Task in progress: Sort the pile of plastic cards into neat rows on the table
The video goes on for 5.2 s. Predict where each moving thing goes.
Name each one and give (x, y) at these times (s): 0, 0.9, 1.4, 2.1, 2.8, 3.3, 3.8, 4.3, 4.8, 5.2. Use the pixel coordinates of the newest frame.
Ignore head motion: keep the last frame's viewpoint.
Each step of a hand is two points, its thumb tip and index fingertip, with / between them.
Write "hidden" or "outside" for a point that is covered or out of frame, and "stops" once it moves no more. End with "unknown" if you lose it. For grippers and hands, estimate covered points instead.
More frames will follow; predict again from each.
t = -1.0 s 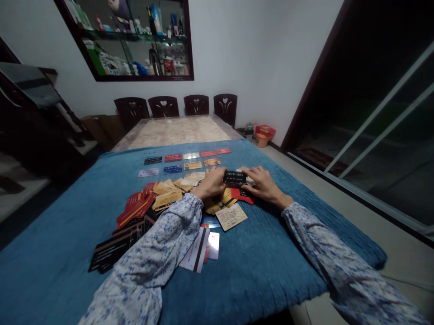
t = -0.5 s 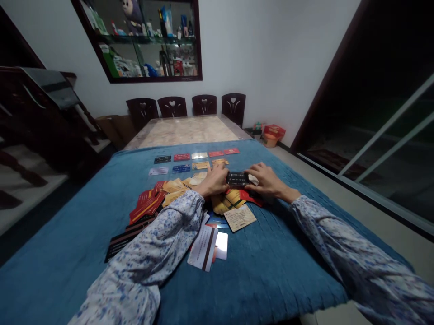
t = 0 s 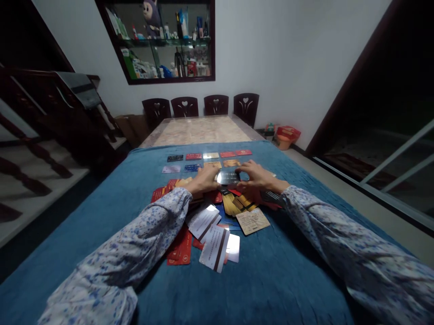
black plastic card with light lettering: (229, 176) (193, 167) (181, 164) (173, 159) stops
left hand: (218, 186)/(219, 177) (186, 175)/(188, 168) (176, 172)/(177, 166) (169, 167)/(172, 162) (169, 165)/(172, 161) (169, 165)/(172, 163) (170, 165)/(172, 159) (170, 164)/(173, 161) (173, 172)/(176, 168) (177, 181)/(181, 176)
right hand: (236, 185)/(234, 174) (204, 174)/(203, 168) (192, 169)/(191, 165) (184, 165)/(183, 160) (183, 163)/(183, 160) (183, 163)/(184, 161) (182, 163)/(183, 159) (185, 159)/(183, 159) (189, 164)/(188, 166) (194, 172)/(194, 173)

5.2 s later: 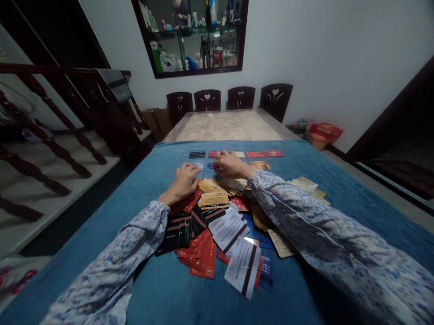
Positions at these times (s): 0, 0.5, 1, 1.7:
left hand: (199, 179)/(203, 173) (202, 194)/(206, 188) (204, 206)/(213, 200) (209, 207)/(215, 204)
right hand: (217, 171)/(216, 171) (220, 188)/(220, 186) (226, 204)/(219, 200) (224, 207)/(217, 204)

